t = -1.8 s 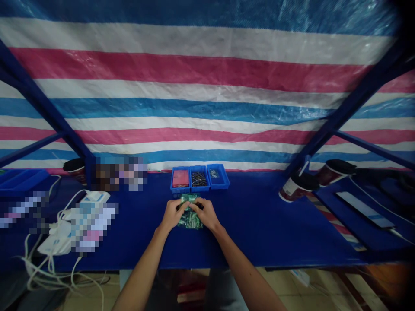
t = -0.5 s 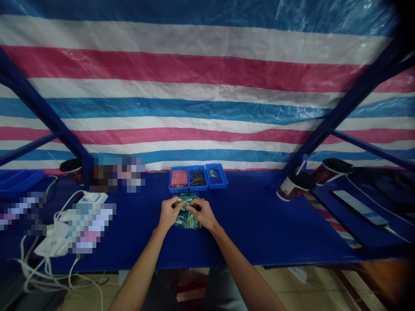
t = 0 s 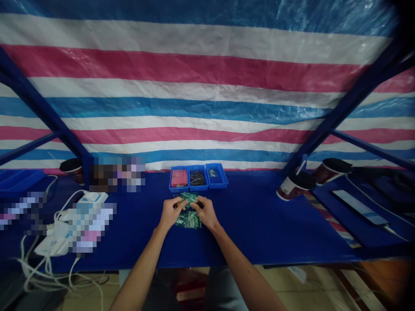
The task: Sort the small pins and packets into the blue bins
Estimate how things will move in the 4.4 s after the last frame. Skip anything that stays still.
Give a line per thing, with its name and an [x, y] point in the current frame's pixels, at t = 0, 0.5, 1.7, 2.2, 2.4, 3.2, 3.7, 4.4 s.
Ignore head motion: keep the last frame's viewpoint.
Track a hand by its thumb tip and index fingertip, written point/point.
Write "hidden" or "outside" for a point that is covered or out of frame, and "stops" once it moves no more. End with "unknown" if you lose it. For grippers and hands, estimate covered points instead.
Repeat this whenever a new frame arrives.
small green plastic packet: [189, 200] [188, 200] [214, 174] stops
small green plastic packet: [191, 220] [191, 220] [191, 220] [191, 220] [191, 220] [194, 209] [190, 208] [185, 198]
left hand: [187, 201]/[184, 210] [186, 201]/[183, 210] [183, 198]/[185, 205] [180, 196]/[182, 203] [181, 196]/[182, 203] [184, 198]/[186, 201] [186, 199]/[186, 200] [184, 198]/[180, 208]
right hand: [191, 203]/[195, 209] [192, 200]/[193, 204] [216, 177]/[217, 175] [199, 188]/[202, 192] [191, 212]/[196, 206] [195, 205]/[198, 205] [191, 205]/[193, 206] [188, 196]/[189, 197]

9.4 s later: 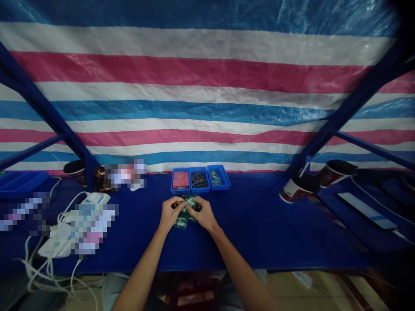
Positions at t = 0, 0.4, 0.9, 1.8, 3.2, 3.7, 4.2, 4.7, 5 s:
small green plastic packet: [188, 202] [188, 202] [188, 202] [188, 201] hidden [215, 175] stops
small green plastic packet: [192, 217] [192, 217] [192, 217] [192, 217] [192, 217] [192, 217] [192, 217] [194, 214] [186, 201]
left hand: [186, 202]/[185, 204] [186, 202]/[184, 205] [186, 202]/[181, 209] [186, 201]/[183, 209] [184, 199]/[183, 210] [182, 199]/[183, 209] [178, 197]/[180, 206] stops

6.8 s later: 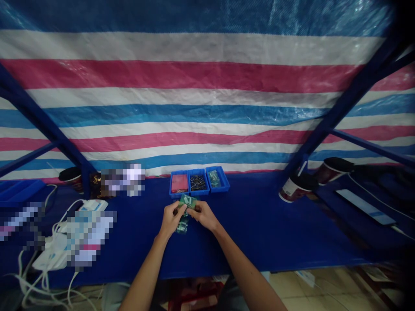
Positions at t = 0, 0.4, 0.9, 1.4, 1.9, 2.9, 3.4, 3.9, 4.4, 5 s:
small green plastic packet: [188, 202] [188, 203] [188, 205] [188, 203] [219, 177] [214, 178] stops
small green plastic packet: [182, 227] [182, 227] [182, 227] [182, 227] [182, 227] [182, 227] [182, 227] [180, 233] [184, 203] [186, 204]
left hand: [186, 206]/[184, 213] [186, 206]/[184, 215] [184, 205]/[182, 214] [184, 206]/[184, 213] [183, 203]/[186, 207] [175, 200]/[180, 203] [171, 198]/[178, 202] [172, 198]/[179, 203] [181, 202]/[183, 206] [184, 204]/[183, 209]
right hand: [186, 210]/[191, 214] [186, 210]/[190, 217] [188, 208]/[191, 218] [192, 205]/[195, 215] [226, 177]/[227, 177] [219, 179]/[214, 179] [180, 231]/[184, 224] [187, 233]/[186, 237] [189, 199]/[188, 202] [188, 205]/[190, 211]

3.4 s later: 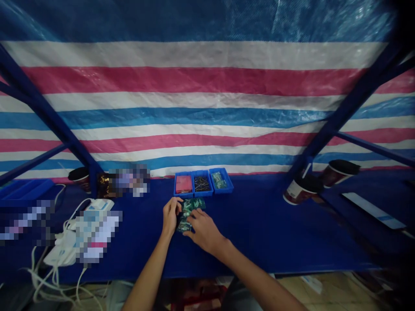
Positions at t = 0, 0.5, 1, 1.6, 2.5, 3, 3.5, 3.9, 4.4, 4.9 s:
small green plastic packet: [184, 227] [185, 233] [188, 203] [191, 205] stops
left hand: [176, 198]/[183, 202] [177, 198]/[184, 203] [186, 202]/[188, 206] [189, 204]/[188, 209] [191, 206]/[189, 213] [191, 207]/[192, 210] [191, 207]/[192, 215] [191, 207]/[189, 213] stops
right hand: [185, 230]/[189, 224] [192, 232]/[191, 236] [194, 199]/[192, 202] [193, 205]/[195, 211] [193, 207]/[195, 212] [192, 208]/[196, 215] [191, 209]/[192, 214] [191, 211]/[196, 217] [192, 211]/[193, 217] [193, 207]/[195, 212]

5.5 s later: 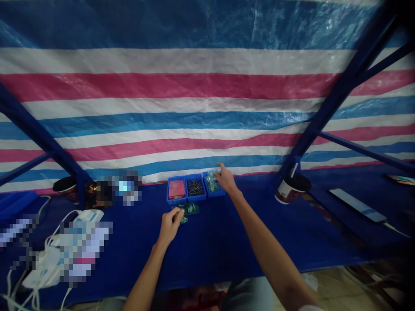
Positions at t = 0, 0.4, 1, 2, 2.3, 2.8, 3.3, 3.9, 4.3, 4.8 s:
small green plastic packet: [213, 175] [212, 182] stops
small green plastic packet: [193, 209] [193, 209] [193, 209] [193, 209] [193, 211] [183, 212] stops
left hand: [183, 212]/[183, 219] [182, 211]/[183, 216] [177, 208]/[180, 214] [170, 205]/[176, 211] [175, 207]/[179, 214] [182, 212]/[182, 220] [182, 212]/[183, 220] [186, 216]/[183, 226] [184, 215]/[180, 228] [182, 213]/[181, 223]
right hand: [214, 174]/[214, 169] [212, 178]/[212, 173] [211, 180]/[209, 181] [191, 214]/[198, 211] [194, 213]/[201, 215] [187, 211]/[189, 214] [185, 215]/[186, 219] [186, 214]/[189, 222] [187, 212]/[189, 222] [186, 216]/[188, 224]

